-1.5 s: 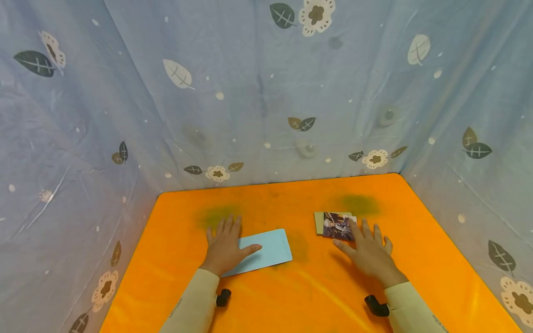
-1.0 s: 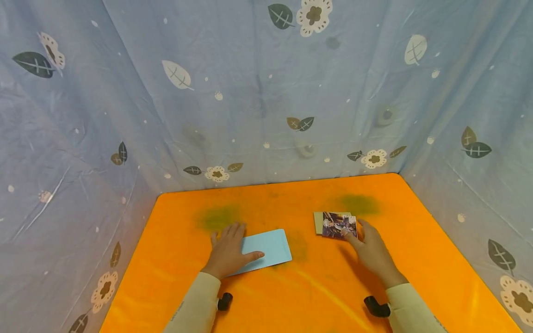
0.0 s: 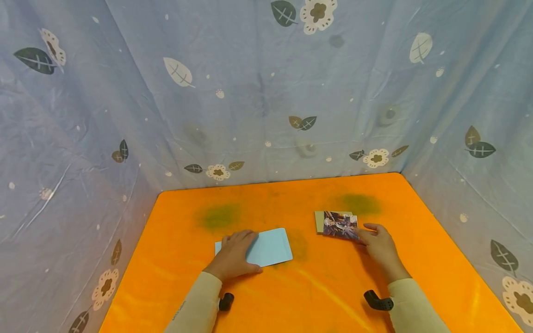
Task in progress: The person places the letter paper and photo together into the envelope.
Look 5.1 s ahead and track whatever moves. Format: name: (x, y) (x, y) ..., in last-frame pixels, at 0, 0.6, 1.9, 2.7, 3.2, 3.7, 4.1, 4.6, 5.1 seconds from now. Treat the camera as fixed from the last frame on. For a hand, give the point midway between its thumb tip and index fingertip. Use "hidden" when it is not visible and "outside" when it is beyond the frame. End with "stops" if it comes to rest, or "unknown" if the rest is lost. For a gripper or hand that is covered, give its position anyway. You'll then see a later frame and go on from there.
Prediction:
colorful printed photo: (341, 226) (340, 225) (335, 226) (319, 234) (312, 239) (307, 243) (303, 246) (301, 248) (298, 248)
right hand: (363, 228) (363, 230) (355, 235) (339, 241) (331, 244) (326, 248) (322, 250) (316, 251) (312, 251)

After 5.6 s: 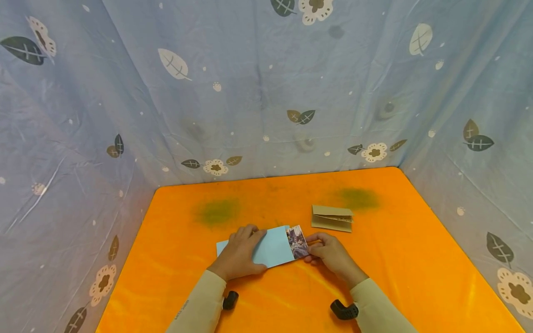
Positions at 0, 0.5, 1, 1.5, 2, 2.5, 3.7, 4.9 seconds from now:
right hand: (308, 246) (305, 249) (306, 245) (302, 248) (300, 251) (306, 244) (350, 205) (350, 217)

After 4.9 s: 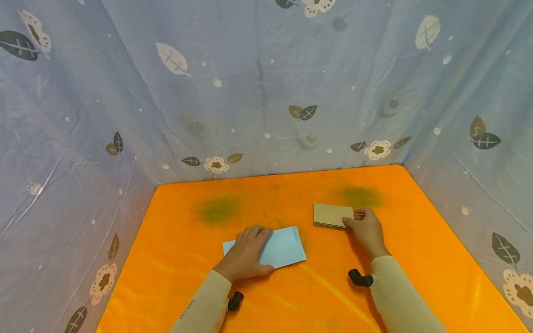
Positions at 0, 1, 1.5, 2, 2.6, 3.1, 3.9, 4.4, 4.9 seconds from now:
folded tan letter paper: (334, 216) (333, 216) (333, 216) (331, 218) (332, 218) (331, 219) (327, 220) (323, 225) (318, 230)
right hand: (352, 216) (348, 220) (350, 217) (352, 220) (354, 222) (353, 220) (350, 221) (345, 224) (340, 230)

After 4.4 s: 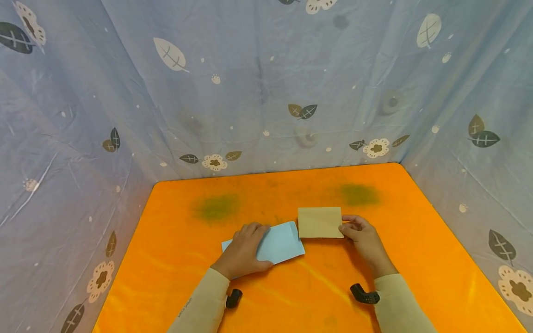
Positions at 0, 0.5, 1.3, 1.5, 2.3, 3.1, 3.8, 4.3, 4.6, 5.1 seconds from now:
folded tan letter paper: (321, 223) (316, 228) (314, 231) (314, 232) (312, 235) (310, 236) (308, 238) (307, 240) stops
right hand: (343, 223) (338, 228) (336, 231) (336, 232) (331, 235) (324, 236) (319, 238) (316, 240) (313, 241) (309, 243)

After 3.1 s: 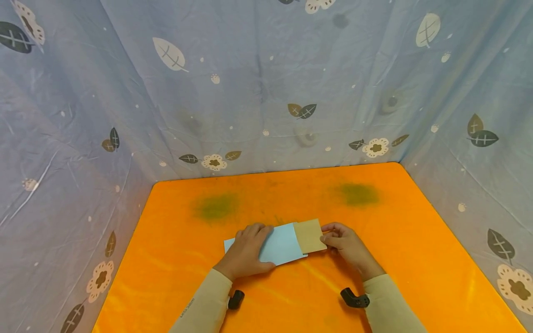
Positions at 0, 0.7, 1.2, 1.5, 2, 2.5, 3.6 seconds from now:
right hand: (323, 235) (318, 238) (315, 240) (312, 241) (308, 243) (305, 243) (323, 235)

